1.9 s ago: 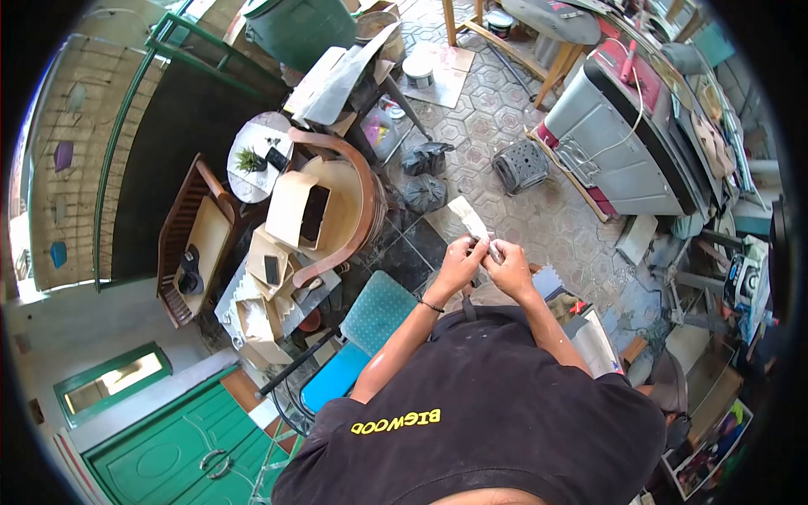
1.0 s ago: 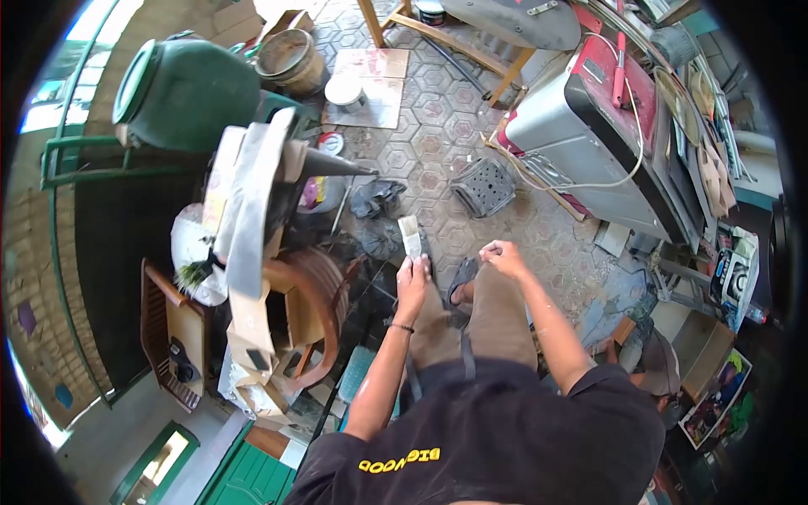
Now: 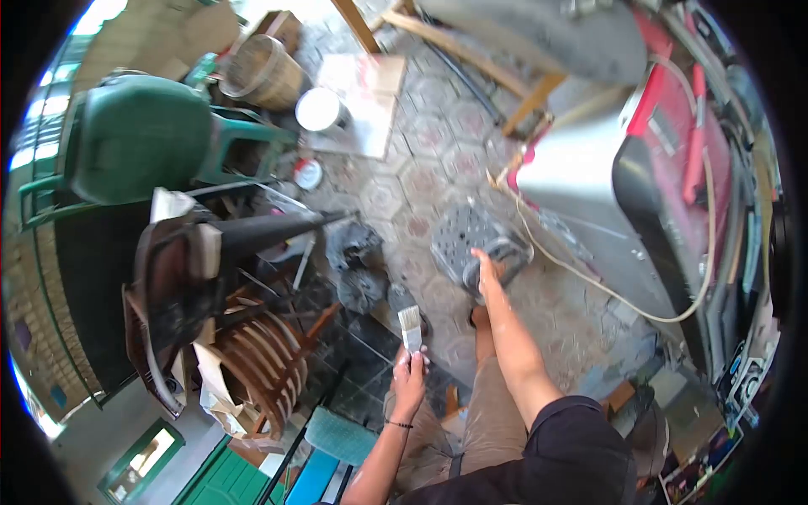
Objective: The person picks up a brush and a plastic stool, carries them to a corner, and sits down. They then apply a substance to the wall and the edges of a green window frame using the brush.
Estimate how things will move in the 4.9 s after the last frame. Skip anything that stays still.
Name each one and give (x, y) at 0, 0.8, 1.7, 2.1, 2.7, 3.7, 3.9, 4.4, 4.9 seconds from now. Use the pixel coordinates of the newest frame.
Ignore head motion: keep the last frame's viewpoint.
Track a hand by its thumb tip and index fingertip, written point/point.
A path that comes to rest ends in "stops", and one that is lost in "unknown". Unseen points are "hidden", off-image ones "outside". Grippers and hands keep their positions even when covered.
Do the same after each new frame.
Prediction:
paint brush: (412, 337) outside outside outside outside outside outside outside (201, 502)
gray perforated plastic stool: (477, 246) (308, 456) outside outside outside outside outside (223, 500) (199, 479)
left hand: (419, 351)/(426, 351) outside outside outside outside outside outside outside (205, 504)/(203, 502)
right hand: (472, 251)/(495, 256) outside/(290, 468) outside outside outside outside outside outside/(216, 503) (197, 494)/(193, 482)

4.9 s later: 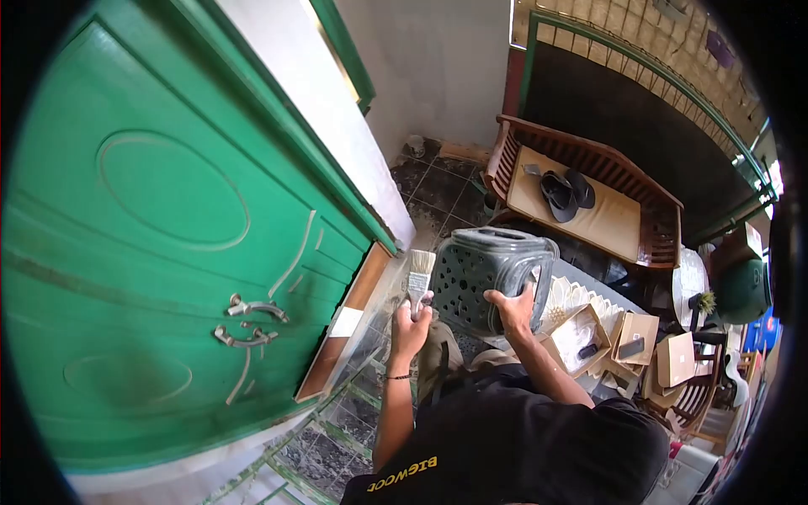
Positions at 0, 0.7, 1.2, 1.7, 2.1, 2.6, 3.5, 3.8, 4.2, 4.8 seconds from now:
paint brush: (418, 283) (376, 134) (398, 80) (389, 51) (374, 70) (385, 91) (396, 126) (414, 128) (417, 121) (413, 120)
gray perforated plastic stool: (492, 280) (451, 147) (448, 93) (441, 101) (439, 111) (437, 141) (438, 183) (443, 191) stops
left hand: (428, 308)/(429, 294) (382, 150)/(385, 144) (406, 91)/(407, 85) (397, 59)/(395, 55) (382, 72)/(382, 73) (392, 91)/(393, 93) (400, 128)/(400, 127) (414, 130)/(415, 129) (413, 122)/(414, 126) (408, 121)/(410, 124)
right hand: (489, 294)/(524, 283) (444, 152)/(478, 146) (443, 98)/(463, 90) (434, 100)/(447, 91) (426, 108)/(440, 98) (429, 133)/(439, 130) (431, 167)/(427, 172) (435, 173)/(430, 178) (435, 176)/(432, 181) (438, 180)/(437, 183)

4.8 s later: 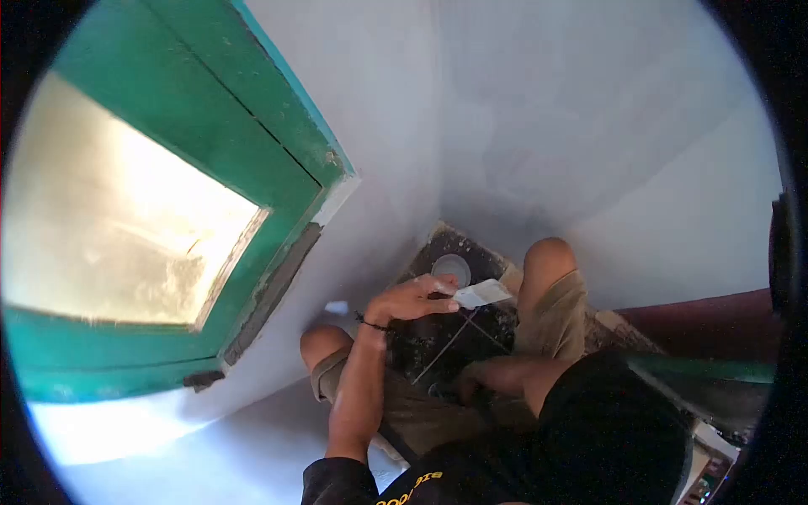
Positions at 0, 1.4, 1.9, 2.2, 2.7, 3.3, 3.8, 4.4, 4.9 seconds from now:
paint brush: (473, 297) (442, 220) (481, 173) (471, 189) (474, 192) (487, 216) (469, 257) (456, 268) (455, 272)
left hand: (457, 305)/(460, 302) (472, 244)/(470, 228) (484, 282)/(481, 248) (477, 287)/(469, 261) (470, 297)/(463, 272) (465, 303)/(454, 278) (432, 313)/(428, 266) (423, 316)/(414, 275) (426, 316)/(421, 275)
right hand: (474, 393)/(468, 383) (492, 264)/(481, 261) (516, 193)/(516, 189) (508, 202)/(509, 198) (512, 206)/(514, 201) (512, 217)/(514, 210) (480, 253)/(479, 241) (456, 268)/(461, 268) (455, 271)/(462, 269)

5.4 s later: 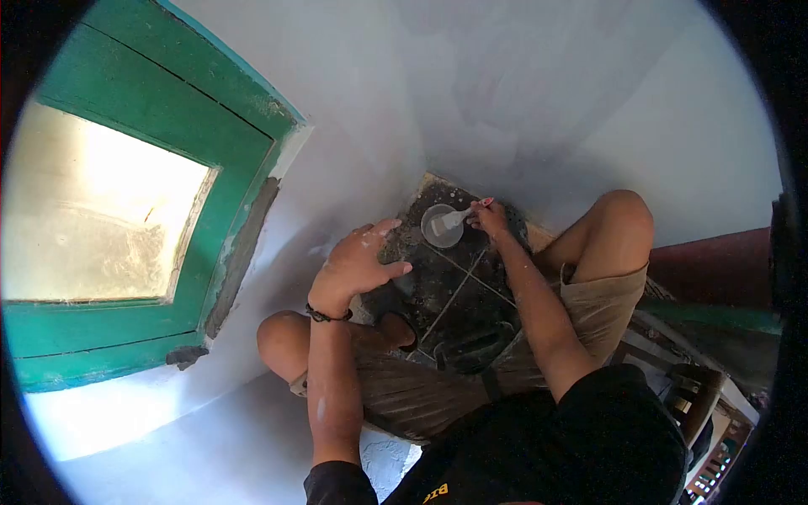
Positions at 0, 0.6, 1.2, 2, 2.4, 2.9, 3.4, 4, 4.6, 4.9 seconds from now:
paint brush: (454, 218) (459, 221) (462, 201) hidden hidden outside hidden (404, 18) hidden outside
left hand: (407, 269)/(395, 225) (412, 266)/(403, 225) (442, 245)/(427, 196) (414, 147)/(409, 125) (409, 153)/(405, 129) (392, 139)/(388, 113) (360, 132)/(352, 102) (359, 131)/(354, 102) (361, 131)/(352, 103) (351, 129)/(341, 100)
right hand: (472, 201)/(470, 206) (483, 213)/(479, 216) (485, 202)/(478, 204) unknown

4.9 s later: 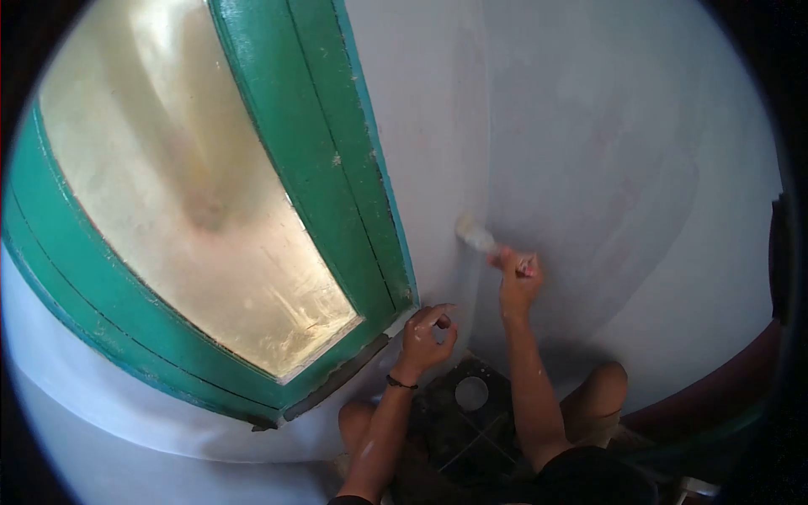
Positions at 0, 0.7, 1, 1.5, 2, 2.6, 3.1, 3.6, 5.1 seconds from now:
paint brush: (481, 239) (480, 39) (482, 127) (483, 247) (471, 103) (483, 249) (479, 91) (483, 283) (455, 72)
right hand: (508, 251)/(510, 261) (535, 22)/(541, 41) (519, 144)/(525, 160) (506, 247)/(515, 264) (514, 125)/(517, 137) (509, 253)/(517, 266) (525, 112)/(531, 134) (504, 284)/(509, 290) (518, 78)/(536, 104)

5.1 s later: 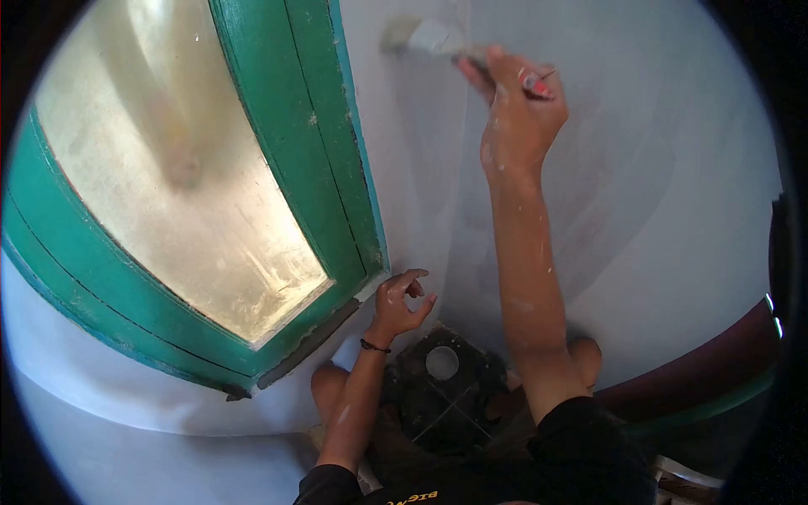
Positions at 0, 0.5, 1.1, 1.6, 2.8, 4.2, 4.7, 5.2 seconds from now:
paint brush: (436, 39) (433, 194) (476, 26) (429, 219) (462, 295) (444, 357) (448, 356) (450, 361)
left hand: (432, 294)/(427, 273) (438, 302)/(433, 278) (437, 304)/(435, 282) (428, 303)/(429, 280) (414, 297)/(419, 283) (437, 321)/(439, 311) (439, 322)/(441, 311) (445, 320)/(446, 308)
right hand: (497, 48)/(513, 73) (459, 222)/(469, 222) (494, 51)/(510, 60) (456, 246)/(461, 243) (476, 300)/(479, 292) (440, 358)/(446, 355) (450, 351)/(454, 350) (465, 353)/(464, 357)

